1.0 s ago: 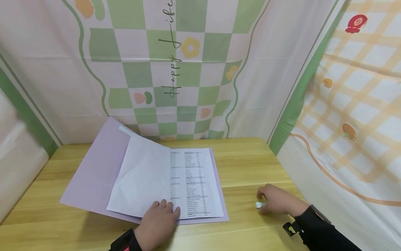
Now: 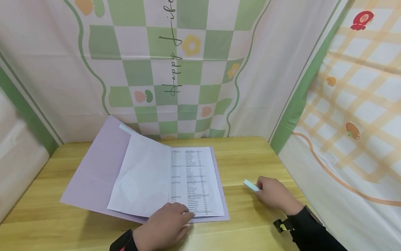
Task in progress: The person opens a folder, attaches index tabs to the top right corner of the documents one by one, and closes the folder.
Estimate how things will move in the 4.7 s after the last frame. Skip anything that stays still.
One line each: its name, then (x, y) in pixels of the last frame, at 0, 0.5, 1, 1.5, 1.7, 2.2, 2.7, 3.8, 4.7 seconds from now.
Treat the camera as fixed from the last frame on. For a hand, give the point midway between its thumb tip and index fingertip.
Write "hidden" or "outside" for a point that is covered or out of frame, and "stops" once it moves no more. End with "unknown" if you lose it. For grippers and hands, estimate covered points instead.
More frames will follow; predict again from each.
pad of light blue index tabs: (253, 186) (214, 177) (191, 181) (182, 178) (182, 178) (183, 179) (181, 179) (173, 172) (242, 223)
light blue index tab: hidden hidden hidden hidden hidden (192, 178) (194, 174) (206, 168) (226, 175)
left hand: (197, 225) (204, 190) (198, 181) (192, 179) (191, 179) (190, 183) (189, 182) (177, 171) (243, 227)
right hand: (265, 193) (223, 181) (203, 184) (200, 179) (201, 179) (200, 186) (202, 182) (225, 174) (243, 181)

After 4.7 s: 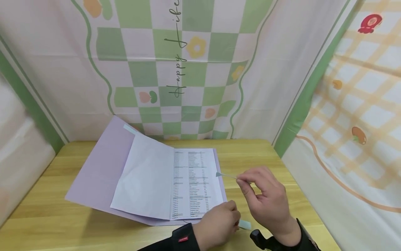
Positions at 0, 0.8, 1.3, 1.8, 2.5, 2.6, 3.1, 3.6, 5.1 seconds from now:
pad of light blue index tabs: (243, 224) (256, 225) hidden hidden (261, 214) stops
light blue index tab: (228, 176) (231, 179) (231, 178) (234, 176) (232, 160) (231, 160) (226, 159) (224, 159) (213, 145)
left hand: (244, 228) (259, 243) (265, 232) unknown
right hand: (245, 182) (247, 185) (247, 185) (249, 180) (246, 164) (245, 164) (240, 163) (238, 162) (221, 149)

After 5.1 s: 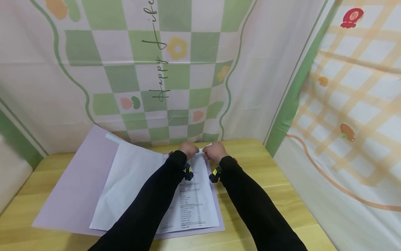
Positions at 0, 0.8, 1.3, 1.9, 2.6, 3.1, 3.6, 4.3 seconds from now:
printed white page: (191, 190) (191, 190) (191, 190) (191, 190) (191, 190) (191, 190) (191, 190) (188, 174)
left hand: (202, 153) (203, 154) (202, 154) (202, 154) (202, 156) (205, 160) (204, 184) (205, 198)
right hand: (211, 152) (212, 156) (210, 156) (211, 156) (212, 157) (220, 157) (220, 186) (220, 193)

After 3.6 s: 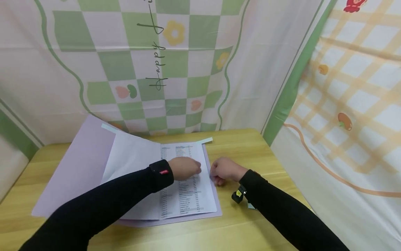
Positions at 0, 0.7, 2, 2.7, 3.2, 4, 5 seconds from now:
light blue index tab: (204, 141) (204, 141) (201, 132) (173, 131) (134, 143) (105, 137) (108, 132)
printed white page: (187, 183) (187, 165) (179, 160) (179, 187) (157, 177) (131, 182) (132, 180)
left hand: (203, 175) (204, 188) (209, 180) (189, 185) (162, 189) (118, 188) (163, 223)
right hand: (219, 176) (219, 183) (205, 186) (205, 191) (204, 191) (205, 193) (178, 195)

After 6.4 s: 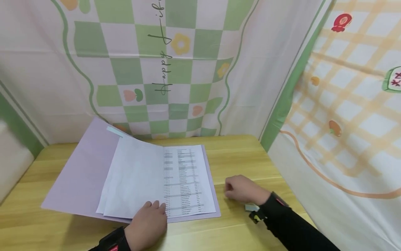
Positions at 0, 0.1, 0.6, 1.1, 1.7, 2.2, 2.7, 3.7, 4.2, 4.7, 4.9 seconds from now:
pad of light blue index tabs: (253, 208) (253, 208) (251, 208) (254, 197) (223, 177) (197, 179) (191, 183) (184, 186) (183, 187) (173, 174) (177, 179)
left hand: (165, 228) (166, 227) (170, 226) (170, 225) (188, 221) (196, 182) (195, 185) (193, 188) (191, 188) (175, 175) (181, 181)
right hand: (233, 195) (240, 197) (259, 209) (264, 201) (233, 183) (204, 182) (196, 186) (200, 189) (199, 190) (208, 182) (209, 183)

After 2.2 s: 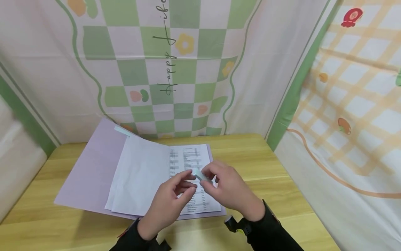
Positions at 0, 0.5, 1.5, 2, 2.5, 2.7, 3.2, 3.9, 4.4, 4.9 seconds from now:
pad of light blue index tabs: (202, 177) (196, 182) (188, 185) (187, 185) (178, 173) (182, 178) (226, 214) (246, 218) hidden hidden
light blue index tab: hidden hidden (196, 183) (196, 184) (200, 176) (200, 176) (219, 175) (229, 178) stops
left hand: (201, 181) (200, 183) (198, 186) (196, 187) (180, 174) (186, 180) (225, 216) (247, 226) (252, 229) (258, 224)
right hand: (209, 181) (201, 184) (204, 188) (203, 188) (212, 181) (214, 181) (231, 180) (241, 183) stops

